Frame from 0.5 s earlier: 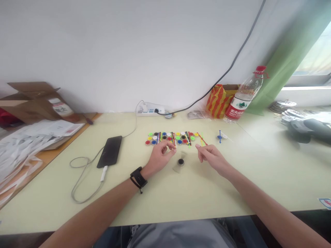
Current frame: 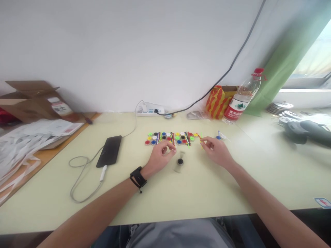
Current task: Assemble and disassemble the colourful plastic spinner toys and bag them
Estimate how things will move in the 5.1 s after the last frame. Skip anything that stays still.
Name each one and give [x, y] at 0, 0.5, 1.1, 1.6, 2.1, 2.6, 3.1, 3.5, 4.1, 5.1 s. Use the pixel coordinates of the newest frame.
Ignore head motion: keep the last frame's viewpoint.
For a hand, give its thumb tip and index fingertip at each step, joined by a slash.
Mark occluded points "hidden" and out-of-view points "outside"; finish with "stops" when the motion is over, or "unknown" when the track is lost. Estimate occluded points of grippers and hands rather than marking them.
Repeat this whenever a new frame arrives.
black plastic spinner: [180, 161] [180, 161] [180, 161] [180, 161] [180, 161] [180, 161] [180, 161] [180, 161] [180, 161] [224, 150]
green spinner disc: [192, 138] [192, 138] [192, 138] [192, 138] [192, 138] [192, 138] [192, 138] [199, 141] [179, 157] [178, 157]
green spinner stick: hidden hidden hidden hidden hidden [201, 138] [199, 138] [202, 139] [185, 155] [177, 152]
right hand: [202, 143]/[201, 144] [206, 144]/[201, 139] [206, 142]/[204, 143] [206, 141]/[202, 140] [207, 141]/[204, 142] [210, 137]/[208, 136] [205, 142]/[201, 141] [207, 145]/[205, 144] [195, 159]/[196, 163] [228, 149]/[222, 151]

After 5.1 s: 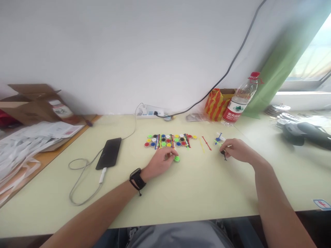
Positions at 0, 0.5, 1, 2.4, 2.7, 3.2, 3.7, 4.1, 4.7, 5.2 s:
black plastic spinner: [223, 152] [220, 148] [215, 143] stops
green spinner stick: [176, 154] [175, 150] [178, 155] [179, 160] [181, 158] [180, 160] [181, 158] [182, 158] [180, 162] [179, 157]
left hand: [174, 156]/[178, 158] [175, 151]/[178, 151] [175, 156]/[175, 158] [180, 163]/[180, 158] [180, 162]/[181, 156] [181, 165]/[184, 162] [181, 162]/[183, 157] [182, 161]/[185, 155] [179, 162]/[180, 156] [178, 156]/[179, 153]
right hand: [227, 151]/[221, 153] [208, 142]/[210, 141] [185, 158]/[183, 160] [190, 156]/[188, 142] [187, 158]/[185, 143] [186, 162]/[186, 164] [187, 159]/[189, 163] [188, 157]/[187, 159] [190, 159]/[189, 142] [193, 154]/[200, 169]

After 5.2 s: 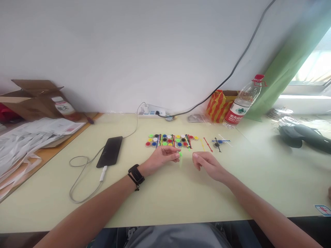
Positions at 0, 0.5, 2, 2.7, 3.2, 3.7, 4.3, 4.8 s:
green spinner disc: [180, 154] [175, 146] [192, 163] [196, 163] [196, 163] [196, 163] [195, 163] [207, 156]
green spinner stick: [180, 158] [174, 147] [193, 163] [196, 162] [196, 162] [196, 162] [194, 164] [205, 158]
yellow spinner stick: [203, 145] [203, 145] [205, 145] [204, 144] [203, 141] [203, 142] [192, 153] [213, 151]
left hand: [179, 156]/[180, 153] [173, 145]/[173, 149] [185, 185]/[195, 168] [185, 174]/[191, 168] [185, 170]/[189, 169] [184, 169]/[187, 168] [182, 165]/[185, 163] [181, 163]/[181, 166]
right hand: [195, 155]/[201, 171] [205, 150]/[202, 148] [207, 147]/[202, 146] [205, 147]/[202, 147] [205, 144]/[203, 147] [205, 142]/[208, 149] [193, 157]/[196, 162] [206, 152]/[208, 155]

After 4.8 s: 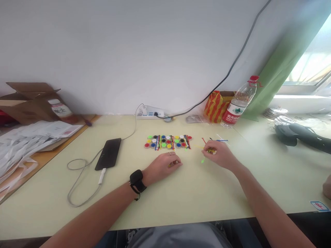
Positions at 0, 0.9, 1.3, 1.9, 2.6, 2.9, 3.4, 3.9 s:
green spinner disc: [205, 156] [222, 149] [230, 146] stops
green spinner stick: [204, 158] [221, 150] [230, 145] stops
yellow spinner stick: [211, 151] [190, 157] [180, 159] stops
left hand: [180, 164]/[180, 166] [181, 168]/[183, 152] [180, 170]/[185, 149] [183, 165]/[180, 160] [183, 168]/[181, 166] [182, 169]/[182, 163] [177, 157]/[177, 151] [175, 154]/[176, 150]
right hand: [205, 152]/[207, 155] [212, 140]/[211, 140] [187, 163]/[185, 162] [186, 161]/[182, 163] [188, 164]/[186, 169] [187, 163]/[183, 152] [197, 151]/[208, 168] [201, 151]/[199, 148]

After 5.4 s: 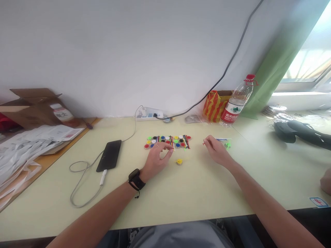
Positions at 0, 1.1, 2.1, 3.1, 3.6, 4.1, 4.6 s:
red spinner disc: [189, 138] [189, 138] [189, 138] [189, 138] [192, 138] [184, 164] [181, 166]
red spinner stick: [205, 143] [199, 145] [211, 140] [195, 139] [198, 141] [188, 162] [177, 164]
left hand: [172, 151]/[173, 150] [177, 159]/[177, 160] [177, 163]/[180, 164] [178, 164]/[181, 165] [178, 164]/[181, 165] [182, 168]/[183, 159] [183, 169]/[185, 159]
right hand: [205, 140]/[207, 146] [199, 147]/[198, 148] [212, 144]/[212, 144] [196, 148]/[193, 143] [198, 146]/[197, 146] [190, 161]/[200, 166] [185, 166]/[184, 169]

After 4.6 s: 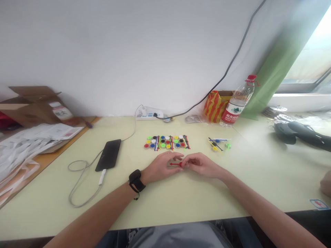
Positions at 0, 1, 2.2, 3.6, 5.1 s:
black plastic spinner: [215, 144] [215, 144] [215, 144] [213, 144] [207, 158]
blue plastic spinner: [218, 141] [218, 141] [218, 141] [215, 143] [209, 154]
left hand: [183, 170]/[185, 160] [180, 165]/[178, 165] [175, 153]/[176, 153] [174, 152]/[176, 154] [178, 158]/[179, 153]
right hand: [185, 166]/[183, 169] [184, 162]/[181, 164] [189, 157]/[192, 173] [213, 145]/[212, 143] [218, 160]/[209, 154]

